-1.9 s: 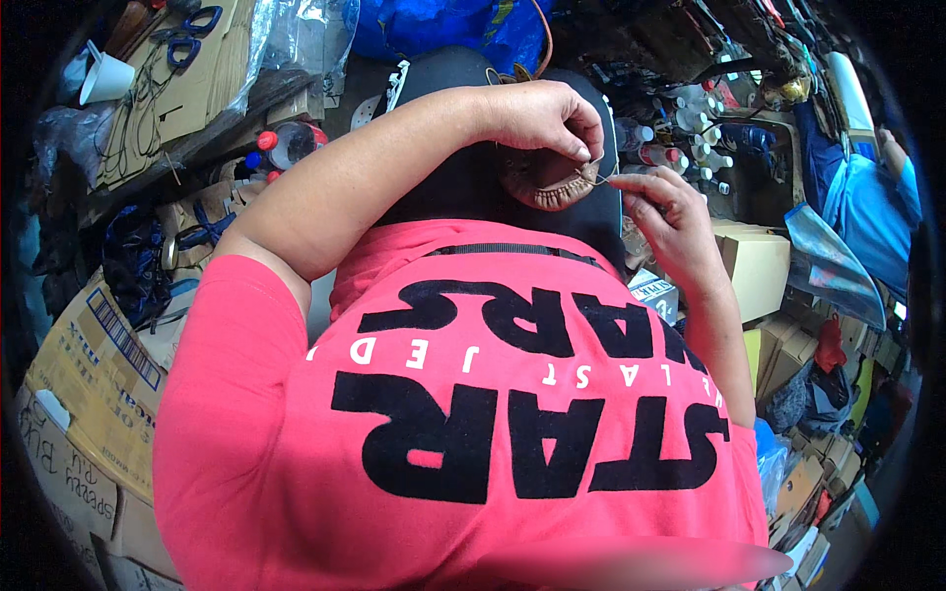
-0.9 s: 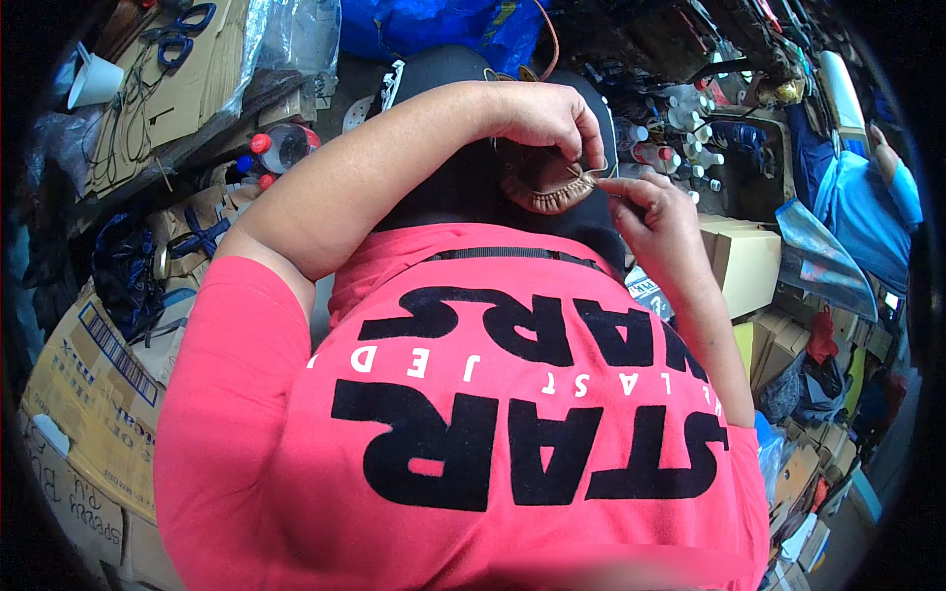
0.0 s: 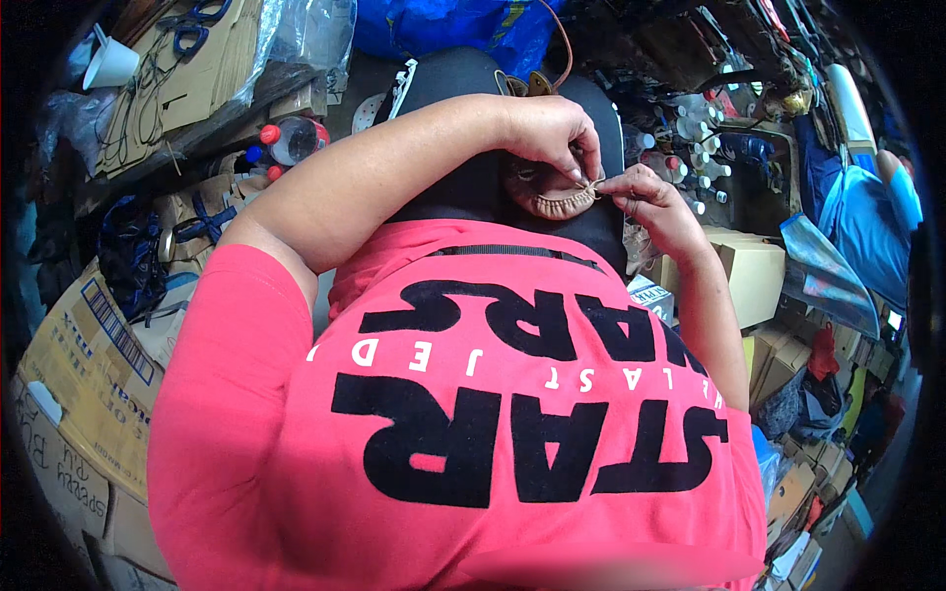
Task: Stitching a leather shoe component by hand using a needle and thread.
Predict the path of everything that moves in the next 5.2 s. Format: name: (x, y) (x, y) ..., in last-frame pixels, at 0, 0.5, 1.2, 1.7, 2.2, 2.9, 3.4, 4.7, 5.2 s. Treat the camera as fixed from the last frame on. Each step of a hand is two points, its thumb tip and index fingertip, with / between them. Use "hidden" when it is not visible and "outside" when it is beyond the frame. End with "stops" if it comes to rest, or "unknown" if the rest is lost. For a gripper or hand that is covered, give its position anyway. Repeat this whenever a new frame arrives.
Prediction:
brown leather moccasin upper: (550, 183) (549, 184) (568, 174) (569, 176) (570, 174) (568, 183) (565, 183) (574, 175) (571, 192)
tan stitching thread: (594, 186) (583, 183) (564, 183) (574, 188) (573, 188) (572, 186) (571, 186) (575, 177) (573, 194)
steel sewing needle: (591, 186) (583, 182) (552, 181) (568, 183) (569, 185) hidden hidden hidden hidden
left hand: (572, 181)/(590, 181) (568, 180)/(580, 175) (529, 179)/(536, 172) (535, 167)/(558, 169) (537, 176)/(558, 178) (543, 168)/(564, 176) (544, 168)/(564, 173) (551, 175)/(554, 167) (559, 186)/(566, 178)
right hand: (616, 202)/(600, 189) (599, 198)/(590, 187) (602, 221)/(590, 198) (617, 213)/(590, 191) (602, 207)/(585, 191) (603, 205)/(584, 187) (594, 204)/(580, 185) (589, 201)/(582, 179) (583, 200)/(585, 195)

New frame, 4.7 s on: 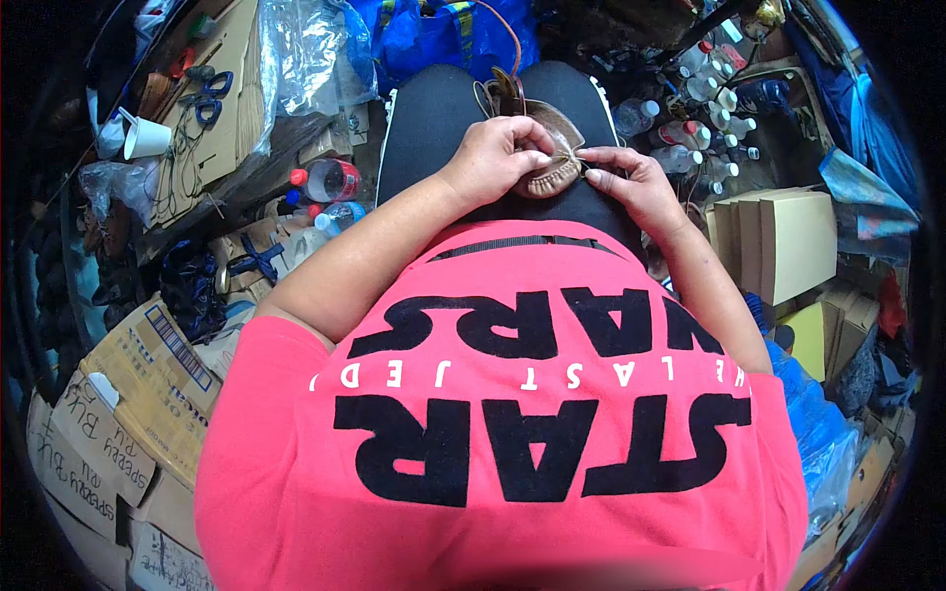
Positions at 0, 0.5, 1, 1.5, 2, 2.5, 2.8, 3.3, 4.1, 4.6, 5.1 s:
brown leather moccasin upper: (548, 148) (549, 164) (551, 151) (547, 151) (540, 151) (528, 147) (528, 147) (528, 147) (528, 147) (529, 162) (534, 167)
tan stitching thread: (569, 155) (571, 172) (598, 169) (592, 165) (598, 155) (577, 162) (571, 152) (549, 161) (569, 147) (576, 146) (570, 155)
left hand: (544, 159)/(546, 151) (554, 167)/(559, 158) (550, 163)/(552, 156) (552, 166)/(548, 161) (556, 164)/(550, 160) (452, 148)/(455, 144) (341, 133)/(338, 132) (319, 76)/(360, 104) (421, 130)/(438, 99) (556, 151)/(555, 143) (556, 157)/(573, 156)
right hand: (589, 175)/(578, 156) (582, 177)/(584, 171) (626, 203)/(630, 200) (620, 155)/(624, 145) (641, 149)/(641, 136) (637, 183)/(632, 177) (691, 184)/(691, 180) (768, 95)/(759, 124) (704, 205)/(688, 181) (598, 149)/(590, 136) (592, 171)/(583, 157)

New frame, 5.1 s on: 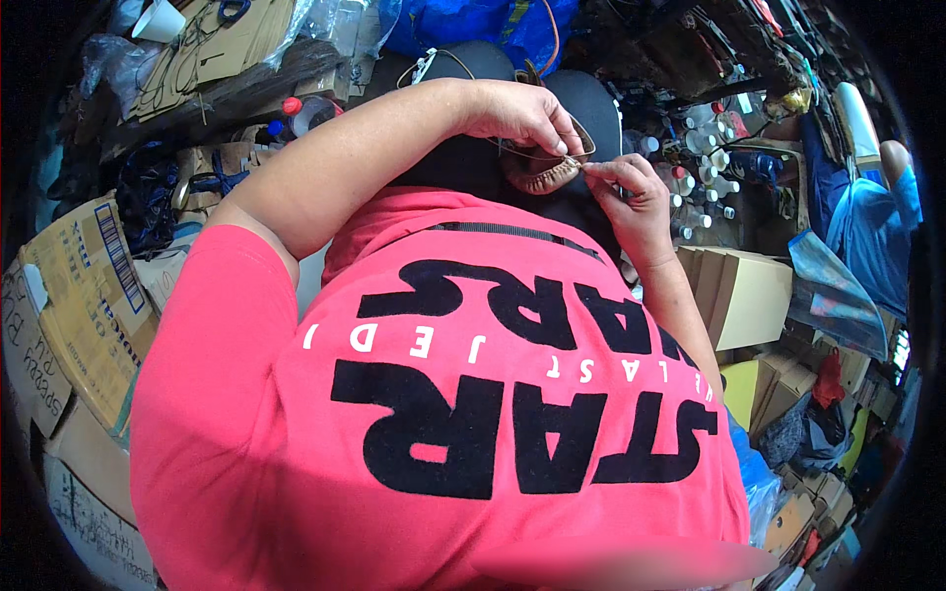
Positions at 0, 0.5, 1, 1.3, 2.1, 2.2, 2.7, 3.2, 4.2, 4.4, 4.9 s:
tan stitching thread: (576, 161) (576, 171) (556, 171) (552, 166) (593, 150) (596, 158) (582, 160) (582, 145) (603, 207) (601, 210) (599, 215)
steel sewing needle: (581, 165) (580, 171) (564, 159) (563, 145) hidden hidden hidden hidden hidden hidden hidden
steel sewing needle: hidden hidden hidden hidden hidden hidden hidden hidden (657, 181) (604, 172) (593, 181)
left hand: (563, 159)/(577, 163) (555, 171)/(575, 175) (553, 159)/(567, 148) (554, 158)/(565, 143) (527, 33)/(555, 80) (537, 27)/(545, 78) (431, 51)/(439, 55) (572, 140)/(574, 129) (592, 159)/(587, 157) (588, 162)/(592, 163) (578, 163)/(584, 164)
right hand: (592, 182)/(589, 167) (605, 182)/(592, 179) (578, 187)/(571, 172) (583, 186)/(579, 175) (674, 139)/(661, 145) (673, 140)/(665, 169) (682, 209)/(670, 212) (590, 156)/(597, 161) (665, 210)/(670, 230) (633, 202)/(621, 182) (624, 198)/(611, 187)

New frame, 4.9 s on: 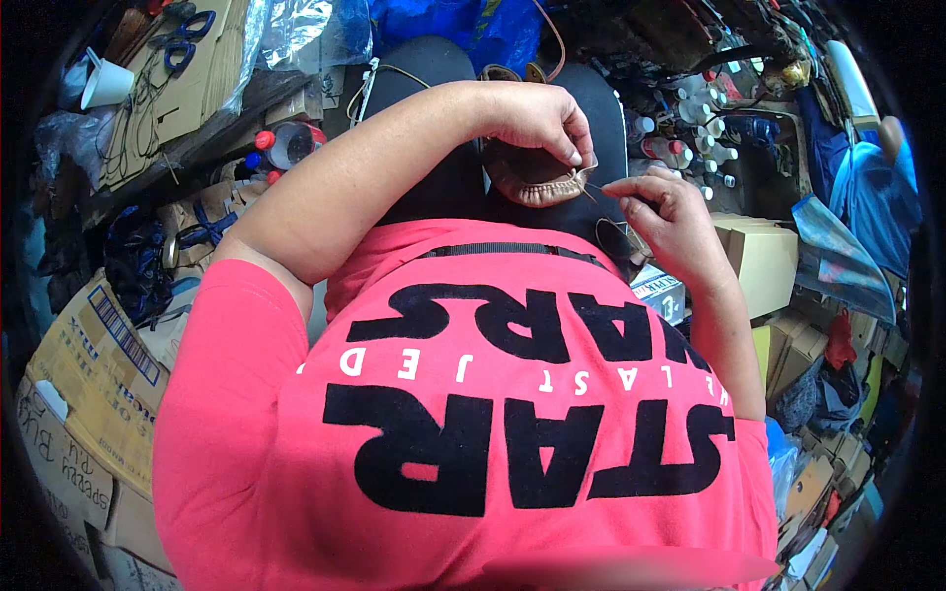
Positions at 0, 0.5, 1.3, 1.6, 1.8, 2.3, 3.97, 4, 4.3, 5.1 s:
tan stitching thread: (603, 222) (601, 222) (592, 219) (593, 219) (592, 220) (605, 199) (577, 182) stops
steel sewing needle: (594, 186) (588, 184) (580, 183) (581, 183) (579, 180) (579, 162) (556, 167) (557, 167) (554, 158) hidden
left hand: (575, 166)/(581, 165) (573, 166)/(582, 166) (568, 166)/(582, 168) (568, 165)/(581, 167) (570, 164)/(580, 166) (560, 158)/(576, 155) (520, 165)/(538, 159) (521, 163)/(539, 158) (519, 150)/(539, 149) (536, 148)/(551, 149)
right hand: (628, 203)/(613, 190) (617, 201)/(603, 186) (608, 207)/(595, 185) (606, 205)/(598, 185) (603, 201)/(595, 182) (602, 174)/(585, 162) (602, 197)/(581, 176) (603, 195)/(581, 174) (604, 180)/(580, 165) (594, 180)/(576, 162)

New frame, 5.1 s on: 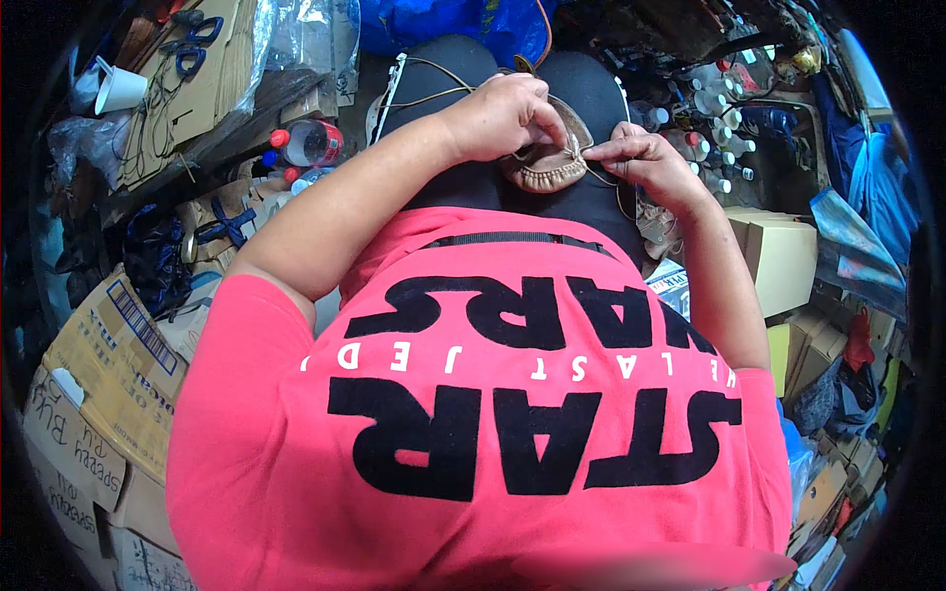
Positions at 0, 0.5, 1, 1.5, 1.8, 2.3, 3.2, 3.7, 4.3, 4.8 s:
tan stitching thread: (591, 171) (591, 166) (584, 158) (595, 158) (602, 166) (619, 170) (599, 137) (588, 152) (607, 138) (607, 148)
left hand: (547, 140)/(562, 141) (537, 147)/(548, 136) (561, 150)/(561, 144) (535, 138)/(537, 132) (565, 144)/(559, 136) (589, 181)/(560, 148) (547, 143)/(549, 140) (415, 85)/(414, 89) (587, 144)/(573, 133) (573, 39)/(585, 68)
right hand: (606, 171)/(587, 153) (594, 168)/(583, 145) (588, 157)/(584, 146) (613, 164)/(614, 160) (622, 189)/(625, 188) (695, 176)/(684, 180) (603, 167)/(595, 161) (629, 172)/(620, 164) (621, 172)/(601, 161) (724, 172)/(707, 166)

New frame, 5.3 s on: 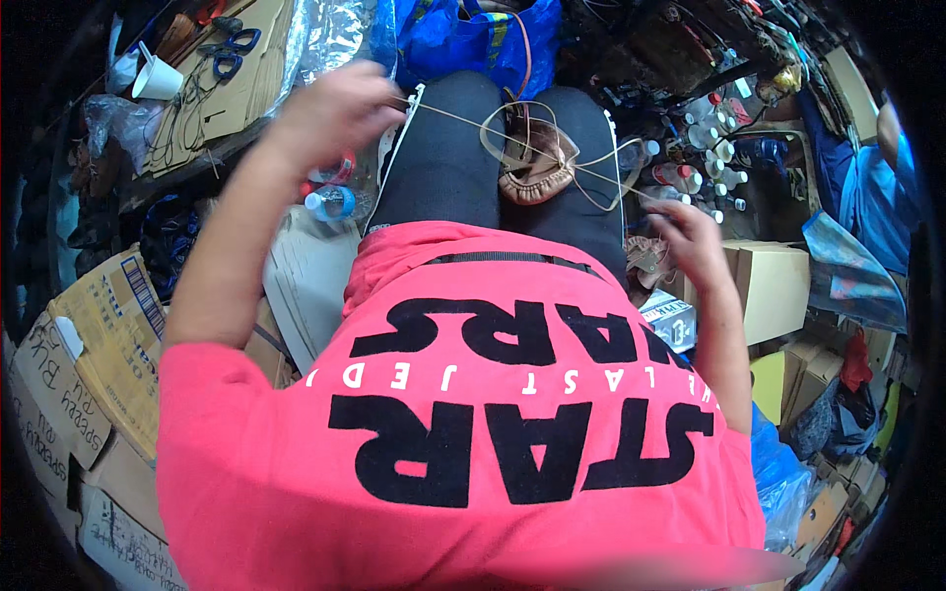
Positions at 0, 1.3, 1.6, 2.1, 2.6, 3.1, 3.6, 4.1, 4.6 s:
brown leather moccasin upper: (537, 160) (538, 171) (537, 174) (531, 181) (531, 182) (534, 164) stops
tan stitching thread: (573, 165) (578, 171) (578, 180) (579, 194) (556, 182) (580, 166) (576, 169) (576, 176) (474, 143)
steel sewing needle: hidden (578, 169) (574, 173) (574, 179) (558, 160) hidden hidden hidden hidden
left hand: (389, 114)/(373, 102) (564, 166)/(563, 163) (557, 168)/(567, 167) (549, 180)/(569, 180) (543, 168)/(563, 156) (467, 159)/(468, 141) (410, 31)/(420, 71) (381, 88)/(395, 101) (303, 167)/(310, 118)
right hand: (660, 222)/(658, 212) (592, 183)/(586, 174) (587, 191)/(581, 176) (601, 191)/(585, 183) (581, 192)/(571, 184) (714, 188)/(699, 182) (679, 237)/(684, 250) (723, 246)/(702, 242) (559, 147)/(554, 126)

